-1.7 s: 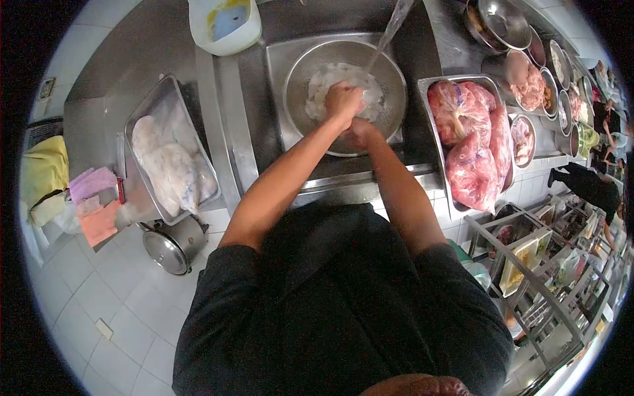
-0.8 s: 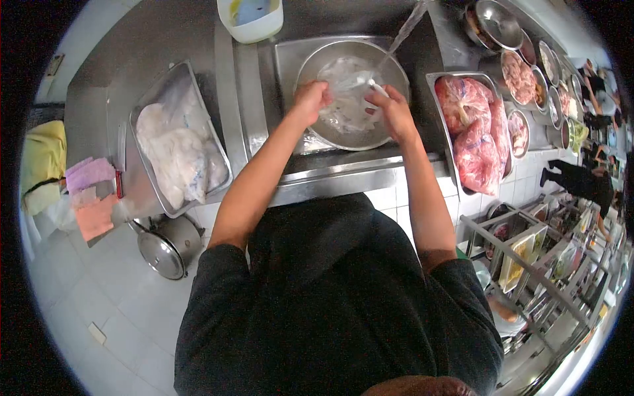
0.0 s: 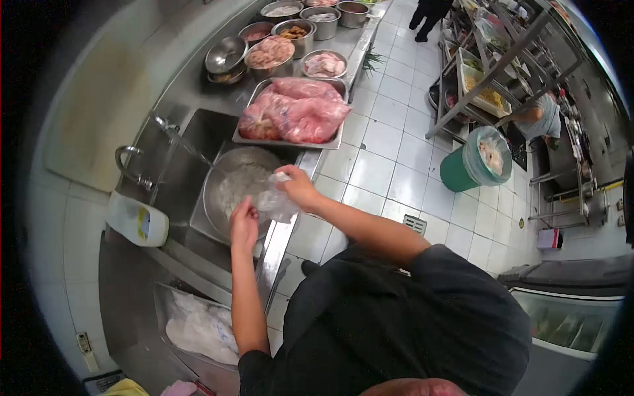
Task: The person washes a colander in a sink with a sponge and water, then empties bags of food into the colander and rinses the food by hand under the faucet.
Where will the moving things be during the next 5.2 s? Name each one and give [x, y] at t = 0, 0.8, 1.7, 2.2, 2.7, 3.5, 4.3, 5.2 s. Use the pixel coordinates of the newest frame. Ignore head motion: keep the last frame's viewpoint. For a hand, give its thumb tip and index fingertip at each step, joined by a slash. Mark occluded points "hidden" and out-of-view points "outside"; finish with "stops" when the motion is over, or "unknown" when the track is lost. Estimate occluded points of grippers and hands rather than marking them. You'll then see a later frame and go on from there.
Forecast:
clear plastic bag: [273, 201] [496, 144] hidden hidden hidden hidden hidden hidden
pile of white food pieces: [241, 188] [241, 188] [241, 188] [242, 203] [250, 199] stops
left hand: [247, 200]/[249, 199] [220, 170]/[217, 167] [199, 260]/[189, 260] [199, 264]/[194, 269] [197, 264]/[194, 269] [194, 264]/[188, 267] stops
right hand: [278, 186]/[277, 176] [500, 140]/[499, 143] [248, 210]/[237, 199] [251, 214]/[234, 203] [252, 192]/[254, 193] [251, 200]/[249, 195] [251, 209]/[240, 194] [247, 200]/[250, 196]

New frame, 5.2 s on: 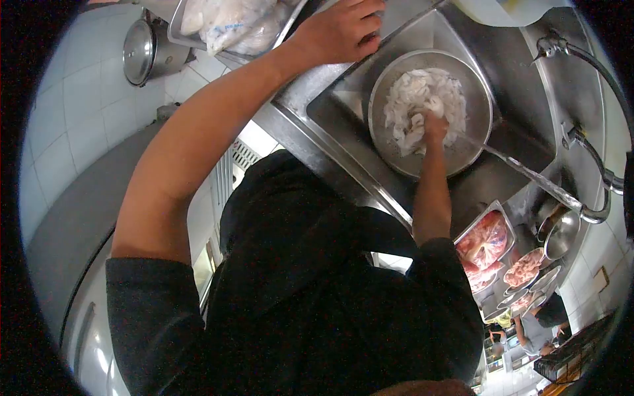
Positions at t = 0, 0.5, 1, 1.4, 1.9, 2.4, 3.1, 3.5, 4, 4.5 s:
right hand: [425, 112]/[427, 112] [435, 103]/[443, 118] [430, 106]/[443, 116] [405, 122]/[424, 103] [409, 115]/[426, 104] [425, 116]/[437, 121] [421, 110]/[455, 110] [424, 95]/[444, 99] [441, 108]/[453, 108] [444, 111]/[448, 112]

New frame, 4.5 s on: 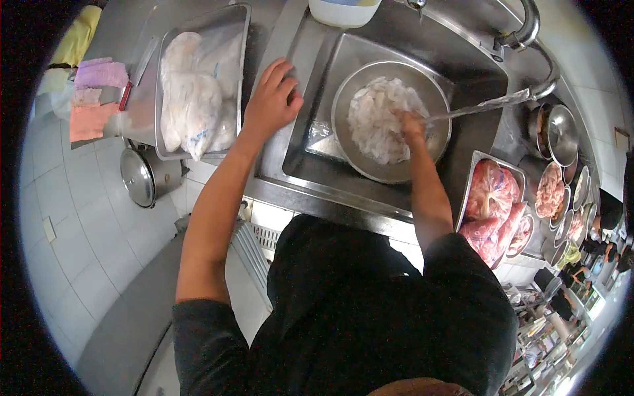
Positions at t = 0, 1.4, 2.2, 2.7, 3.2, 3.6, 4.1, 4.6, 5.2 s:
right hand: [395, 111]/[402, 109] [383, 118]/[395, 104] [389, 123]/[409, 114] [384, 115]/[410, 111] [381, 124]/[388, 99] [378, 117]/[389, 109] [366, 118]/[371, 90] [377, 112]/[390, 112] [377, 129]/[384, 116]

